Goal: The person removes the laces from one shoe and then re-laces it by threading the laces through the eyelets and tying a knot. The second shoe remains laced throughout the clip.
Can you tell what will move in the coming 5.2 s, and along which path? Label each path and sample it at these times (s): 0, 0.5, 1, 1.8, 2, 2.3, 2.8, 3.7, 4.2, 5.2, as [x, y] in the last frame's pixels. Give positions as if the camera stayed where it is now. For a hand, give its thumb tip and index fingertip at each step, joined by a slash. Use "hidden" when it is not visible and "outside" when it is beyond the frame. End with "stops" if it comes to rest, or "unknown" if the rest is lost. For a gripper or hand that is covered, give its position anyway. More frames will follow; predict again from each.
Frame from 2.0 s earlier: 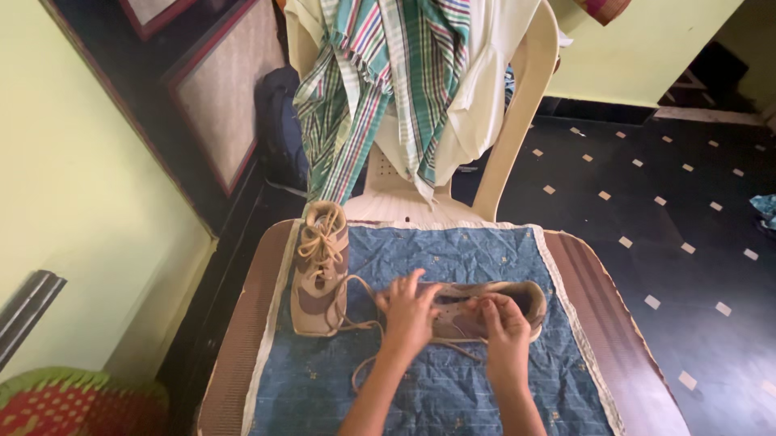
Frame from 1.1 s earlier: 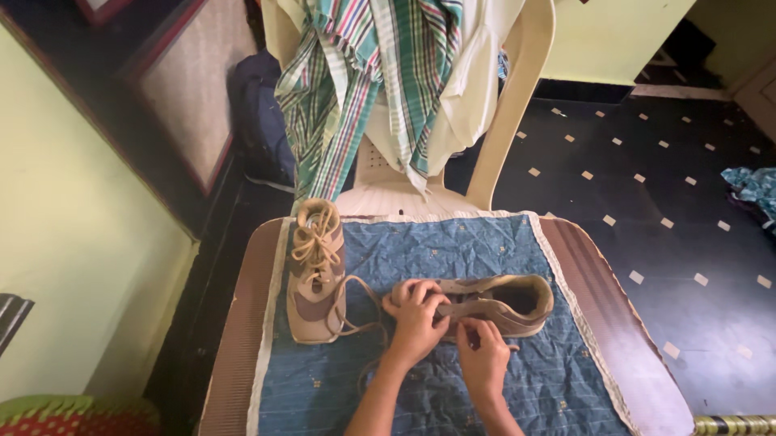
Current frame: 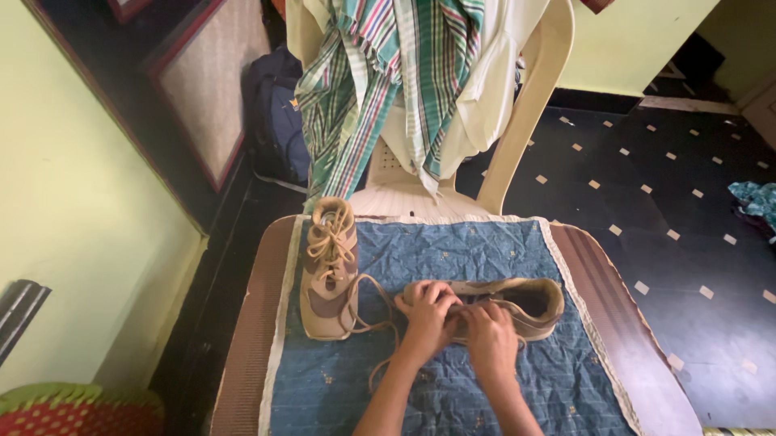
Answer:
tan shoelace: [395, 332] [393, 331] [466, 341] [467, 341] [466, 340] [466, 341] [469, 345] [462, 342] stops
left hand: [457, 319]/[459, 305] [460, 332]/[461, 317] [455, 334]/[460, 320] [460, 336]/[463, 324] [458, 335]/[462, 322] [458, 334]/[463, 324] [455, 322]/[461, 307] [449, 323]/[463, 310] stops
right hand: [469, 312]/[464, 306] [496, 323]/[496, 324] [474, 331]/[463, 319] [476, 329]/[466, 322] [475, 327]/[467, 321] [474, 328]/[469, 325] [497, 320]/[499, 315] [486, 319]/[482, 308] [477, 315]/[471, 310] [472, 320]/[471, 318]

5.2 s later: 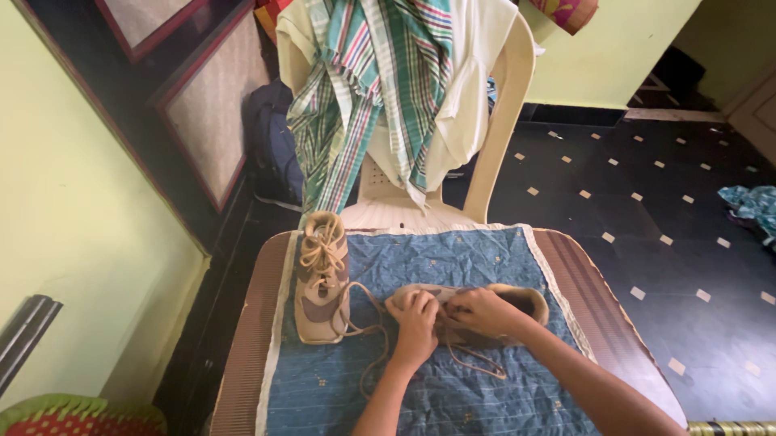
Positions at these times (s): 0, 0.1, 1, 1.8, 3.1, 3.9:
tan shoelace: [447, 335] [446, 336] [445, 332] [450, 325] [449, 316] [442, 315]
right hand: [453, 317]/[453, 316] [455, 319]/[453, 316] [460, 322]/[457, 319] [454, 288]/[451, 272] [476, 252]/[478, 252] [452, 296]/[463, 298]

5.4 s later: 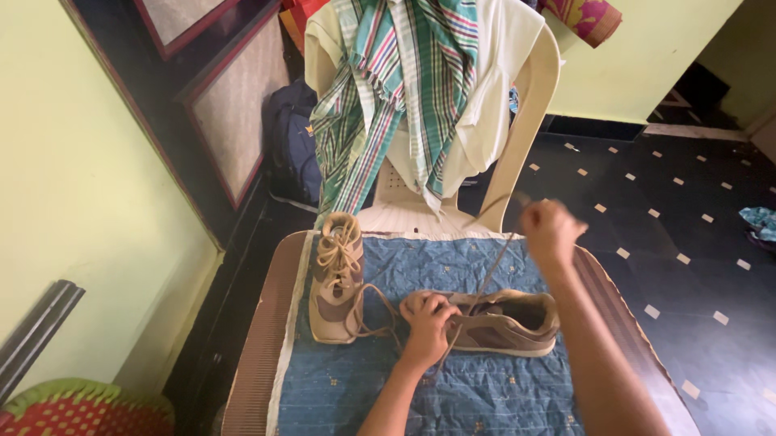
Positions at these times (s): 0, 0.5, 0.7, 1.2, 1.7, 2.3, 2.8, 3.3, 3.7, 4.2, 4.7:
tan shoelace: [470, 310] [468, 310] [453, 320] [461, 320] [465, 325] [470, 305] [466, 301] [465, 301] [468, 296] [488, 298] [492, 307]
left hand: [451, 323]/[458, 315] [446, 319]/[457, 312] [433, 306]/[436, 296] [479, 362]/[465, 321] [424, 424]/[410, 417] [449, 325]/[455, 306] [444, 324]/[453, 307] [450, 326]/[455, 310] [450, 326]/[456, 315] [451, 330]/[456, 318] [520, 378]/[515, 327]
right hand: [529, 215]/[529, 215] [490, 267]/[493, 263] [468, 308]/[467, 303] [468, 323]/[464, 316] [470, 330]/[466, 313] [478, 319]/[475, 312] [464, 306]/[467, 304] [462, 304]/[464, 308] [467, 297]/[464, 300] [565, 221]/[556, 223] [602, 299]/[583, 292]

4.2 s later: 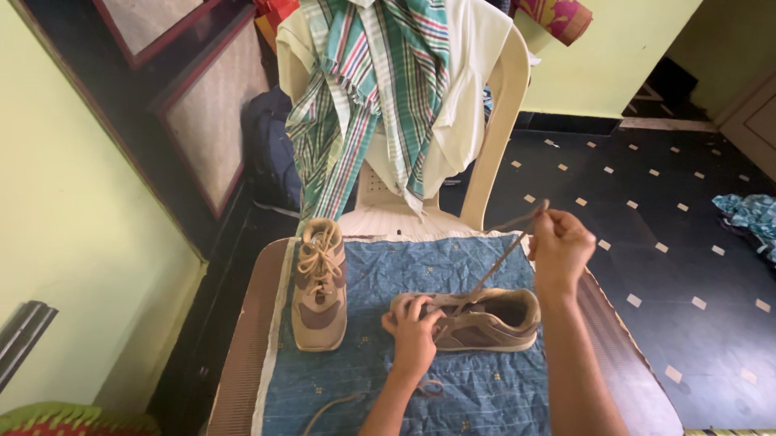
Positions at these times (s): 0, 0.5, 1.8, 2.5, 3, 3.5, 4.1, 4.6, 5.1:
tan shoelace: [472, 296] [475, 304] [460, 304] [472, 303] [471, 351] [466, 355] [458, 347] [464, 366] [453, 362]
left hand: [437, 328]/[442, 316] [506, 373]/[499, 323] [430, 331]/[441, 312] [439, 324]/[445, 311] [460, 333]/[467, 331] [467, 344]/[464, 330] [484, 357]/[484, 354] [472, 340]/[464, 307] [463, 338]/[463, 318]
right hand: [542, 215]/[534, 218] [581, 290]/[562, 285] [471, 300]/[469, 292] [539, 271]/[535, 270] [493, 398]/[469, 382] [466, 418]/[459, 418] [506, 339]/[495, 328] [514, 314]/[508, 309] [476, 300]/[472, 299]

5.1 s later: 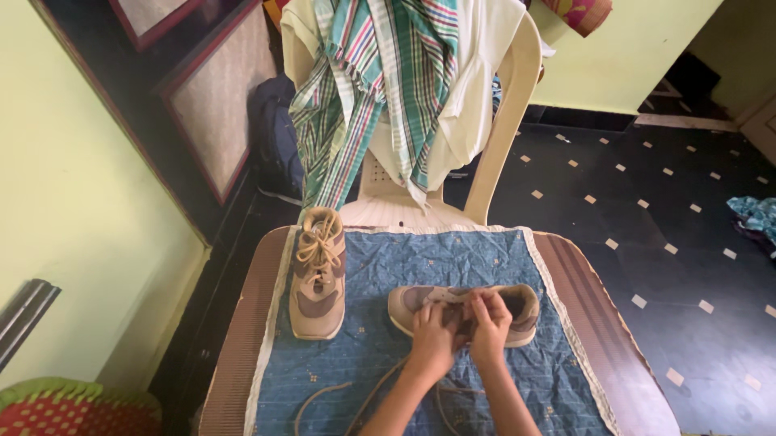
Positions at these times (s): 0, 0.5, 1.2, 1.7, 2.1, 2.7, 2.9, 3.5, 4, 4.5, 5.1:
tan shoelace: [449, 357] [431, 358] [429, 355] [427, 355] [428, 352] [428, 352] [428, 352] [429, 352] [428, 347] [437, 347] [439, 343]
left hand: [460, 334]/[461, 314] [432, 305]/[433, 298] [438, 294]/[431, 295] [435, 293]/[431, 297] [436, 292]/[431, 296] [435, 291]/[431, 298] [435, 293]/[431, 298] [436, 292]/[430, 296] [432, 288]/[434, 283] [438, 285]/[442, 284] [438, 287]/[440, 287]
right hand: [475, 297]/[471, 296] [456, 306]/[454, 301] [455, 299]/[457, 296] [446, 296]/[450, 294] [449, 294]/[453, 293] [447, 294]/[453, 294] [444, 296]/[449, 294] [447, 294]/[456, 291] [446, 290]/[456, 290] [478, 282]/[473, 272] [469, 287]/[465, 286]

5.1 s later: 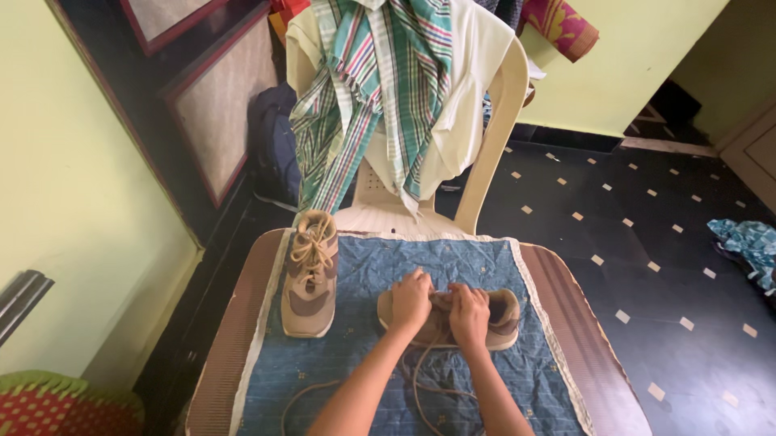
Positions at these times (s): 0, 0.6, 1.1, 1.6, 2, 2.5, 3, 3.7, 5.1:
tan shoelace: [427, 345] [421, 318] [424, 330] [416, 304] [417, 315] [418, 311] [413, 291] [402, 283] [368, 288]
left hand: [426, 290]/[429, 291] [340, 231]/[344, 229] [426, 291]/[428, 296] [317, 231]/[321, 227] [419, 289]/[422, 277] [415, 279]/[421, 278] [335, 238]/[336, 234] [261, 204]/[268, 202] [415, 309]/[420, 301]
right hand: [456, 291]/[452, 289] [459, 291]/[453, 287] [459, 291]/[454, 289] [458, 292]/[453, 289] [458, 292]/[453, 289] [458, 291]/[452, 289] [456, 292]/[450, 290] [456, 292]/[450, 291] [484, 309]/[487, 300]

